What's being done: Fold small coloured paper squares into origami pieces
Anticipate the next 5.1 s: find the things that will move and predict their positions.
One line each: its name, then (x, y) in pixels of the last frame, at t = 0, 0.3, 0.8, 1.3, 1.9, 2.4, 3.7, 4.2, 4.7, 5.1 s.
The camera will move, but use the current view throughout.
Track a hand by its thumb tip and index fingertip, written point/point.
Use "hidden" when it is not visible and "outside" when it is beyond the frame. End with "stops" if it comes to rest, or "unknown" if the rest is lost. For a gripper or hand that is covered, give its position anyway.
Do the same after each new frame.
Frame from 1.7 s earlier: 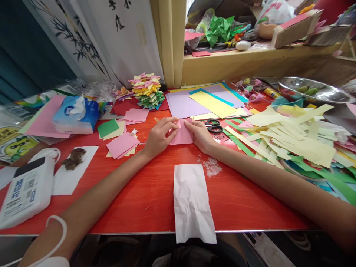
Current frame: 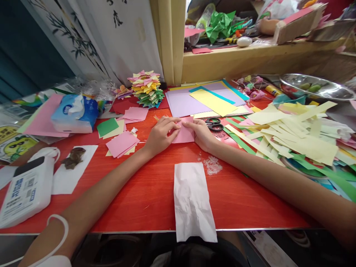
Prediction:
pink origami paper square: (184, 131) (184, 131) (181, 137) (179, 138) (182, 132) (182, 129) (179, 136) stops
left hand: (179, 130)/(181, 130) (179, 130)/(180, 129) (177, 127)/(178, 125) (175, 126)/(177, 122) (175, 126)/(176, 120) (170, 123)/(172, 117) (172, 123)/(173, 127) (170, 119)/(171, 129) (173, 123)/(173, 128) (172, 122)/(171, 128)
right hand: (183, 122)/(182, 124) (182, 125)/(180, 125) (180, 128)/(176, 122) (175, 129)/(177, 133) (181, 125)/(179, 129) (183, 122)/(181, 126) (183, 128)/(173, 121) (183, 128)/(173, 124) (182, 128)/(172, 127) (181, 123)/(175, 130)

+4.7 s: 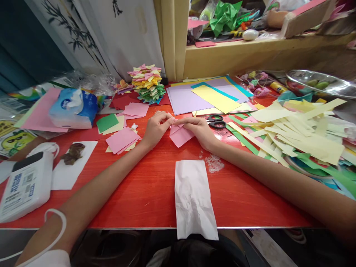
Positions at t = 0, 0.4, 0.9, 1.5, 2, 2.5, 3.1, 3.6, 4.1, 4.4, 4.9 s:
pink origami paper square: (180, 134) (180, 134) (179, 134) (179, 134) (180, 134) (180, 134) (181, 134) (179, 119) (181, 120) (181, 121) (180, 125)
left hand: (175, 119)/(174, 125) (174, 118)/(173, 124) (175, 118)/(173, 123) (177, 121)/(174, 125) (175, 119)/(173, 126) (177, 122)/(175, 126) (176, 121)/(173, 128) (168, 111)/(168, 117) (180, 122)/(177, 125) (180, 122)/(176, 127) (180, 122)/(176, 128)
right hand: (183, 125)/(174, 123) (183, 119)/(176, 126) (183, 120)/(181, 129) (182, 120)/(182, 130) (181, 121)/(185, 131) (181, 120)/(183, 128) (183, 118)/(190, 129) (185, 115)/(183, 126) (184, 117)/(182, 124) (187, 117)/(180, 113) (184, 120)/(177, 115)

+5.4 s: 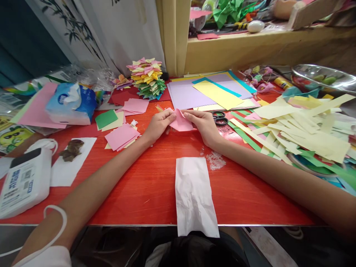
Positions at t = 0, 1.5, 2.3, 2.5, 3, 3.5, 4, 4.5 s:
pink origami paper square: (181, 122) (182, 127) (180, 129) (180, 130) (180, 110) (185, 109) (180, 110) (180, 112)
left hand: (179, 114)/(175, 123) (180, 119)/(175, 127) (179, 117)/(177, 122) (177, 116)/(176, 123) (170, 107)/(168, 113) (175, 115)/(172, 118) (176, 113)/(176, 111) (178, 116)/(178, 114)
right hand: (186, 113)/(180, 113) (184, 116)/(184, 125) (183, 119)/(187, 128) (181, 120)/(187, 129) (181, 116)/(179, 117) (186, 112)/(186, 120) (182, 118)/(183, 125) (181, 118)/(180, 123)

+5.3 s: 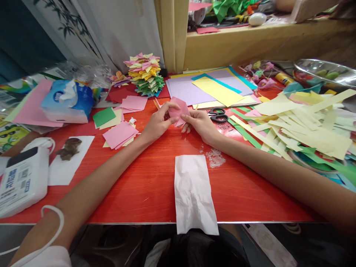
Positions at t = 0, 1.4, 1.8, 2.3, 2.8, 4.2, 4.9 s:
pink origami paper square: (179, 111) (180, 116) (182, 116) (182, 119) (183, 121) (179, 125) (178, 127)
left hand: (179, 119)/(179, 110) (176, 113)/(176, 111) (175, 113)/(180, 109) (173, 114)/(180, 110) (174, 116)/(181, 113) (179, 117)/(177, 117) (178, 117)/(174, 118)
right hand: (181, 115)/(181, 122) (187, 110)/(181, 117) (189, 109)/(183, 107) (190, 109)/(182, 108) (188, 109)/(182, 108) (181, 114)/(182, 122) (179, 117)/(178, 125)

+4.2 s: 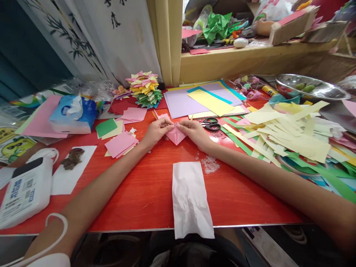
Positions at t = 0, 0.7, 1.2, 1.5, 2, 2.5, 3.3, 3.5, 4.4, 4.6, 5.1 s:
pink origami paper square: (176, 134) (174, 137) (174, 138) (175, 138) (176, 132) (176, 126) (170, 123) (169, 122) (172, 134) stops
left hand: (176, 127)/(174, 127) (175, 128)/(171, 129) (176, 128)/(172, 130) (175, 127)/(172, 130) (174, 126)/(170, 130) (176, 127)/(173, 126) (165, 119)/(166, 116) (164, 115)/(172, 118) (175, 126)/(171, 132) stops
right hand: (178, 125)/(178, 132) (175, 128)/(175, 135) (174, 129)/(175, 136) (174, 129)/(176, 135) (177, 126)/(178, 133) (177, 126)/(175, 125) (181, 129)/(173, 128) (177, 130)/(169, 128) (176, 126)/(177, 128) (176, 126)/(177, 129) (180, 121)/(182, 127)

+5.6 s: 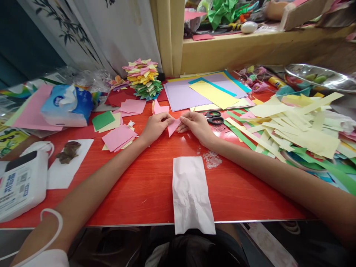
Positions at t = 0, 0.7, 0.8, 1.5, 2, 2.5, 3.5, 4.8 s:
pink origami paper square: (174, 126) (177, 126) (177, 126) (170, 123) (176, 118) stops
left hand: (174, 118)/(172, 125) (176, 120)/(174, 125) (176, 120)/(174, 126) (170, 115)/(173, 114) (173, 120)/(174, 113) (172, 118)/(172, 115) (173, 118)/(175, 116) (177, 122)/(172, 117)
right hand: (179, 116)/(181, 120) (183, 114)/(186, 119) (185, 111)/(187, 119) (178, 118)/(179, 125) (182, 116)/(182, 118) (181, 116)/(180, 114) (179, 116)/(178, 116) (178, 121)/(178, 115)

